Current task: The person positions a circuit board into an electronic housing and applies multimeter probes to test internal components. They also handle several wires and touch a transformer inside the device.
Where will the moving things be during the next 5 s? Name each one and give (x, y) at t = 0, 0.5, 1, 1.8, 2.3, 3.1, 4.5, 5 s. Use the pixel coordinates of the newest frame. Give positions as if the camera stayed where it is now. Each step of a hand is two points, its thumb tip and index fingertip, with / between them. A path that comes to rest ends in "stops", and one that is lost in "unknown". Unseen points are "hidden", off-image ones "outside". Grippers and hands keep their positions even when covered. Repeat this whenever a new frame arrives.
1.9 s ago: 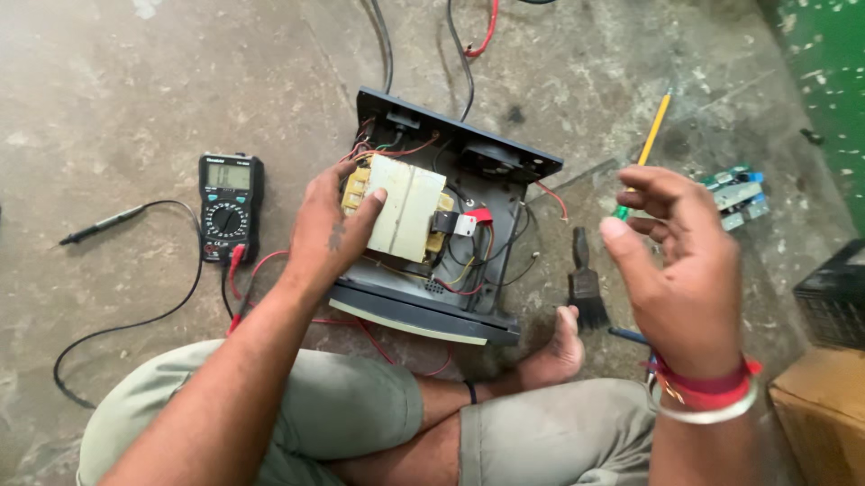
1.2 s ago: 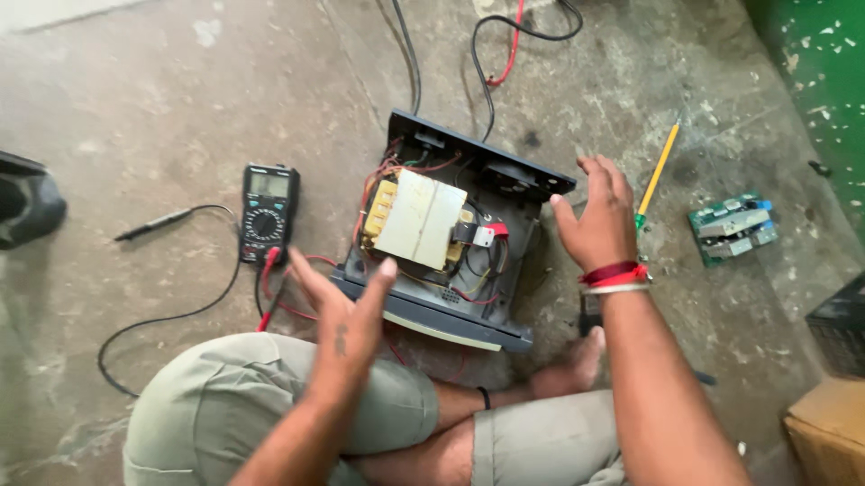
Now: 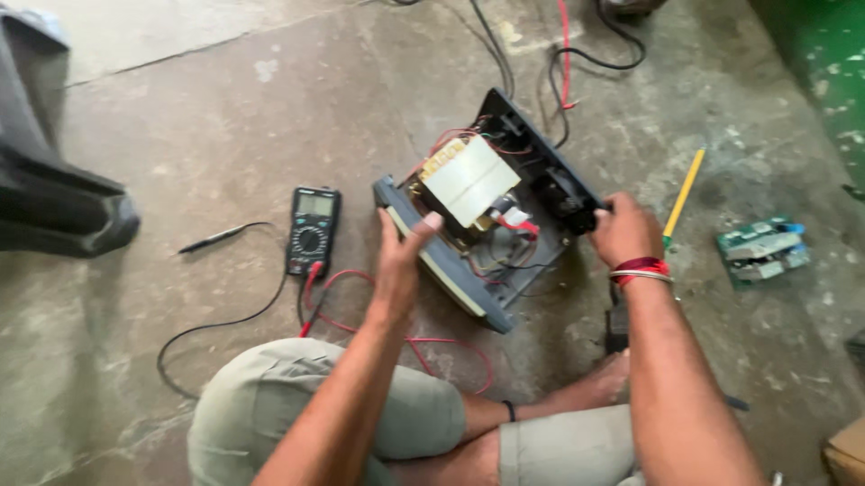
open grey inverter housing with transformer: (487, 213) (466, 190) (452, 196) (465, 204) stops
green circuit board with heatsinks: (762, 252) (762, 252) (762, 252) (762, 252) (762, 252) (785, 204) (465, 344) (472, 303)
left hand: (434, 218)/(397, 188) (420, 184)/(361, 132) (390, 195)/(372, 141) (462, 378)/(443, 359) (463, 346)/(460, 301) (380, 216)/(341, 189) (396, 270)/(441, 258) (401, 268)/(443, 251)
right hand: (597, 212)/(608, 205) (570, 250)/(586, 243) (545, 265)/(563, 257) (616, 300)/(622, 268) (683, 209)/(692, 193) (787, 206)/(824, 226) (522, 357)/(537, 311) (528, 347)/(552, 289)

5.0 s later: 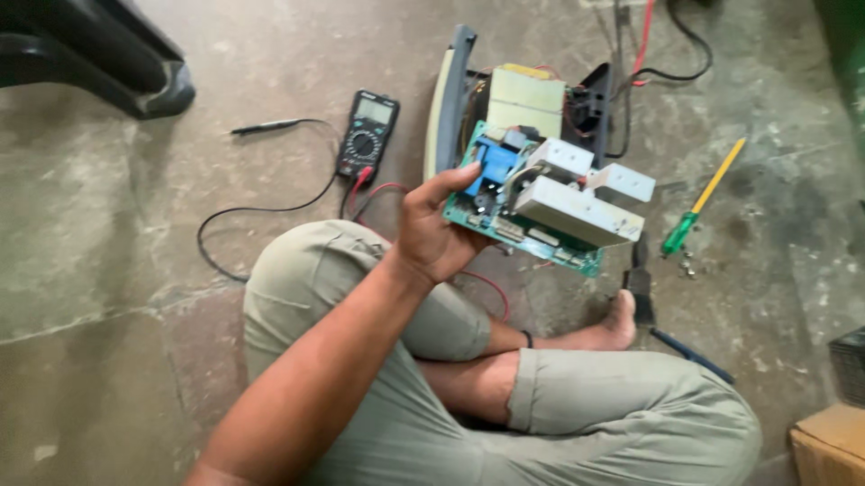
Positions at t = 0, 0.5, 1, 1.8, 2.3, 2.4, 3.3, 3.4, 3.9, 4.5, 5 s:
green circuit board with heatsinks: (543, 200) (544, 204) (552, 205) (550, 197) (495, 148) (496, 145) (576, 71) (560, 80) (552, 84) (535, 99) (535, 99)
left hand: (467, 165)/(510, 157) (470, 171)/(518, 156) (472, 178)/(515, 154) (473, 170)/(519, 145) (416, 134)/(457, 120) (414, 133)/(452, 120) (518, 72)/(517, 31) (516, 86)/(513, 38) (499, 100)/(488, 62) (419, 55)/(407, 30) (184, 273)/(181, 260)
right hand: (589, 250)/(623, 200) (544, 229)/(557, 190) (542, 216)/(549, 184) (549, 219)/(550, 197) (722, 180)/(723, 152) (721, 154)/(725, 131) (579, 127)/(628, 63) (574, 124)/(620, 63) (573, 120)/(614, 66) (595, 107)/(641, 58) (454, 287)/(468, 276)

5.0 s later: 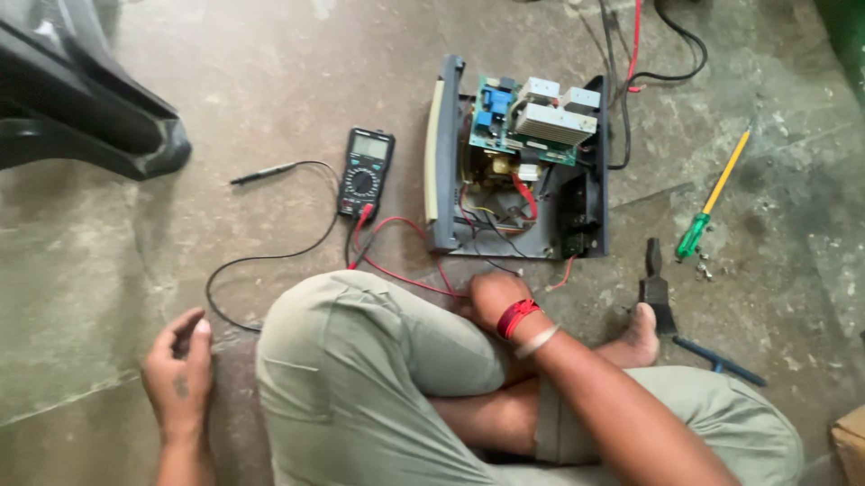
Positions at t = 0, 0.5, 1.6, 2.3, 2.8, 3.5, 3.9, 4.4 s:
black multimeter probe: (264, 173) (264, 173) outside (424, 103) (504, 144) (533, 157) stops
red multimeter probe: (354, 265) (348, 272) (486, 318) (698, 226) (676, 120) (623, 143) (618, 145) (612, 145)
left hand: (201, 323)/(198, 311) (260, 216)/(245, 175) (177, 310)/(176, 226) (456, 99)/(457, 85) (523, 150)/(525, 139) (544, 161)/(545, 149) stops
right hand: (465, 311)/(477, 299) (527, 332)/(526, 319) (494, 303)/(497, 299) (666, 220)/(655, 196) (661, 144)/(643, 137) (598, 168)/(594, 161) (592, 164)/(589, 159) (588, 164)/(586, 160)

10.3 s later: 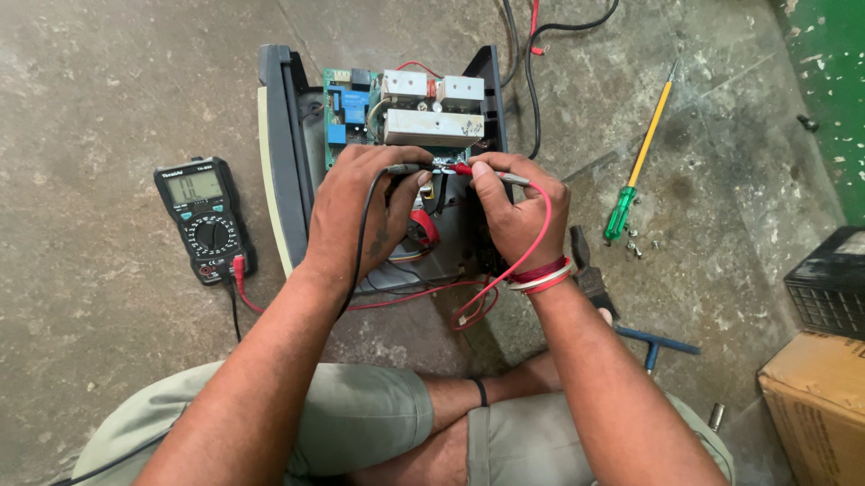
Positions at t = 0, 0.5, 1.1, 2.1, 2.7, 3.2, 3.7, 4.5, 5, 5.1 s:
right hand: (480, 165)/(478, 159) (482, 166)/(480, 160) (483, 166)/(480, 161) (488, 171)/(484, 159) (499, 171)/(492, 166) (496, 169)/(490, 163) stops

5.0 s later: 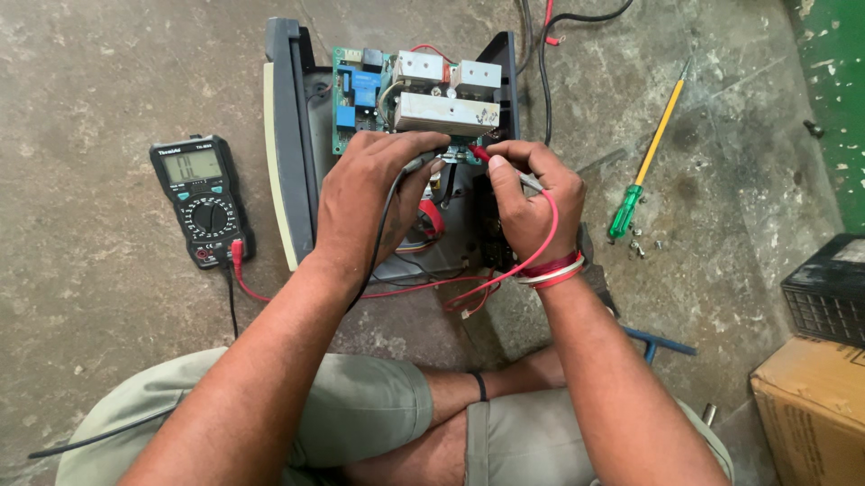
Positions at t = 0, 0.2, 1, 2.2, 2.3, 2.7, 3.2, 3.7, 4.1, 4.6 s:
right hand: (499, 159)/(498, 149) (500, 158)/(498, 149) (500, 159)/(497, 148) (502, 160)/(499, 153) (502, 160)/(504, 154) (494, 168)/(490, 162) stops

